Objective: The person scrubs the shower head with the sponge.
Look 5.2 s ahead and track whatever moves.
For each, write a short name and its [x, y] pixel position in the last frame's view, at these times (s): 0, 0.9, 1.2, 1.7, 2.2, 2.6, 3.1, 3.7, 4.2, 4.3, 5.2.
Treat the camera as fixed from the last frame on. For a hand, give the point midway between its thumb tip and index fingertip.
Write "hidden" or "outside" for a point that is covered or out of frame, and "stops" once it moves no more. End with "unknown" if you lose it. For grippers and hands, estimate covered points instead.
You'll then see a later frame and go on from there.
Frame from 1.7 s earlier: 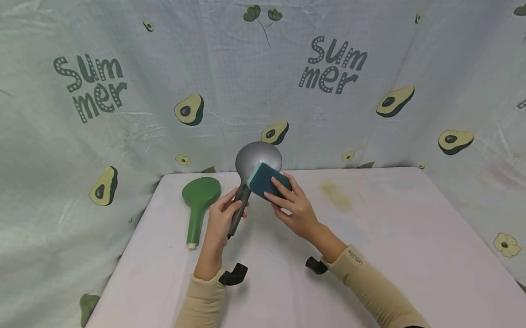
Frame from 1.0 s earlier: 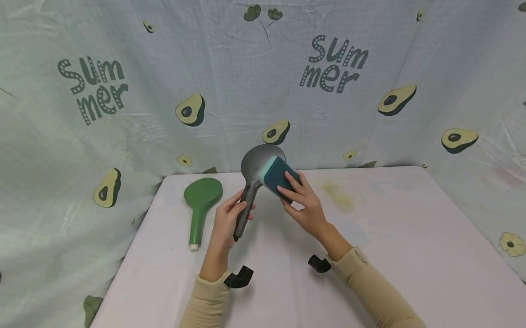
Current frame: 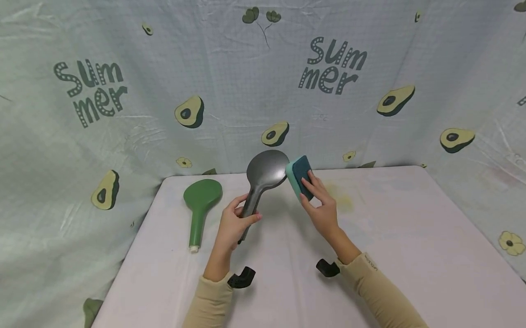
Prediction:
gray shower head: [261, 183] [271, 187] [268, 188] [270, 192] [272, 195] [274, 194] [274, 195] [270, 191] [268, 189] [267, 188] [270, 191]
blue-green sponge: [300, 177] [296, 174] [295, 175] [280, 184] [294, 171] [268, 180] [291, 164] [295, 161] [302, 168] [300, 171] [294, 176]
right hand: [298, 188] [293, 186] [291, 187] [278, 195] [287, 179] [266, 191] [284, 174] [288, 172] [295, 181] [294, 184] [292, 188]

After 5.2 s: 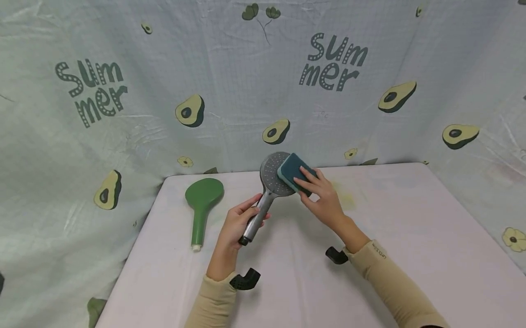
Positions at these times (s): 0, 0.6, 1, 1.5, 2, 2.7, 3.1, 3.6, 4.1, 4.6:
gray shower head: [272, 189] [285, 195] [287, 197] [288, 201] [274, 190] [268, 186] [267, 187] [270, 188] [269, 188] [261, 181]
blue-green sponge: [296, 173] [286, 176] [309, 161] [298, 167] [302, 172] [305, 174] [302, 177] [288, 190] [290, 192] [310, 174]
left hand: [257, 202] [268, 207] [270, 208] [272, 210] [259, 202] [253, 199] [253, 200] [254, 200] [254, 200] [249, 196]
right hand: [294, 185] [283, 189] [302, 172] [291, 179] [297, 185] [300, 186] [298, 192] [288, 203] [289, 205] [307, 186]

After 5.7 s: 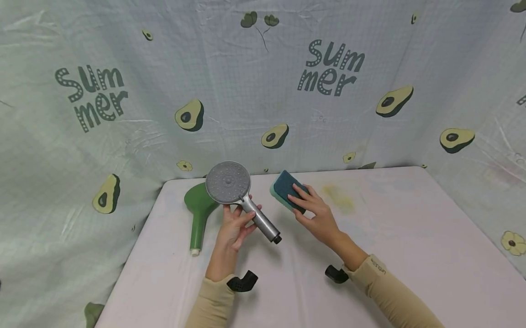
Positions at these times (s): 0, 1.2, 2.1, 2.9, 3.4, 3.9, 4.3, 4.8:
gray shower head: [239, 194] [222, 195] [213, 191] [221, 193] [223, 195] [235, 193] [229, 197] [234, 196]
blue-green sponge: [288, 190] [277, 202] [270, 201] [272, 206] [259, 207] [262, 198] [268, 208] [261, 201]
left hand: [239, 202] [216, 198] [207, 195] [214, 195] [215, 197] [225, 196] stops
right hand: [288, 204] [277, 217] [270, 213] [271, 218] [257, 220] [261, 208] [269, 220] [261, 213]

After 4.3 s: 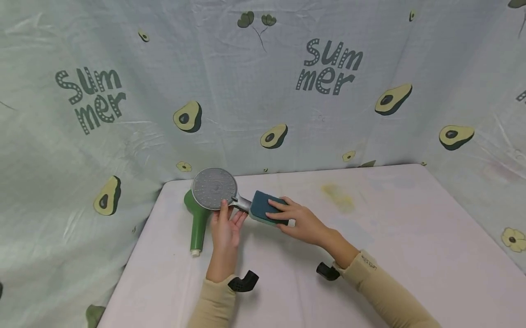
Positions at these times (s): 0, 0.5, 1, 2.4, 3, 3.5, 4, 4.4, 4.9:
gray shower head: [229, 197] [234, 196] [225, 197] [228, 198] [228, 197] [243, 196] [227, 195] stops
blue-green sponge: [268, 208] [261, 201] [271, 206] [280, 212] [269, 211] [267, 203] [280, 207] stops
left hand: [221, 198] [225, 199] [218, 199] [220, 200] [219, 199] [232, 198] [228, 200] [230, 197] [224, 196]
right hand: [269, 220] [261, 212] [272, 217] [280, 225] [271, 225] [269, 217] [282, 219] stops

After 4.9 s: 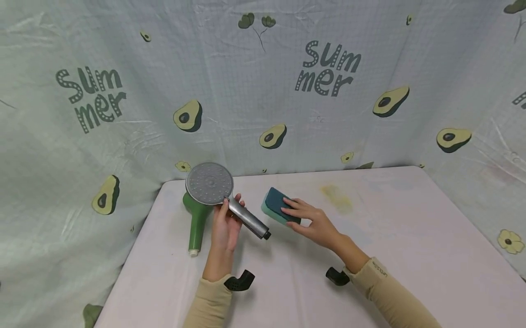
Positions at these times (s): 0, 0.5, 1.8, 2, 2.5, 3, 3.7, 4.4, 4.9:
gray shower head: [224, 196] [225, 195] [230, 199] [232, 200] [235, 200] [237, 198] [232, 201] [223, 198] [244, 201]
blue-green sponge: [279, 206] [285, 200] [271, 211] [271, 211] [260, 212] [265, 206] [270, 215] [259, 220] [255, 201]
left hand: [223, 196] [219, 196] [224, 199] [222, 201] [225, 201] [226, 198] [219, 201] [210, 198] [234, 198]
right hand: [282, 218] [287, 211] [271, 228] [270, 226] [261, 227] [266, 216] [270, 225] [260, 236] [256, 216]

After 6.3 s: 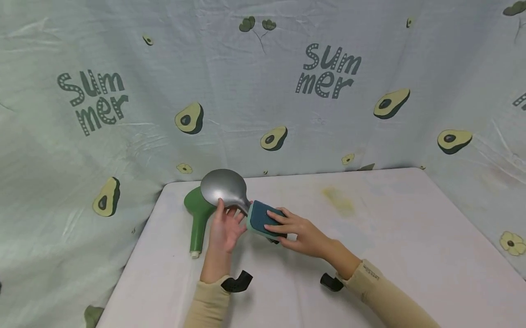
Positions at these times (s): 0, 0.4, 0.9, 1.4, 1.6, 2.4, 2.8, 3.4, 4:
gray shower head: [236, 198] [237, 200] [230, 198] [241, 201] [244, 200] [249, 205] [248, 205] [241, 206] [240, 209]
blue-green sponge: [266, 220] [259, 216] [265, 221] [288, 203] [294, 200] [319, 188] [333, 187] [356, 186] [379, 188]
left hand: [223, 197] [222, 198] [217, 196] [234, 200] [239, 201] [244, 208] [245, 207] [235, 209] [237, 211]
right hand: [269, 233] [261, 231] [269, 234] [287, 217] [293, 213] [312, 197] [328, 194] [349, 191] [370, 191]

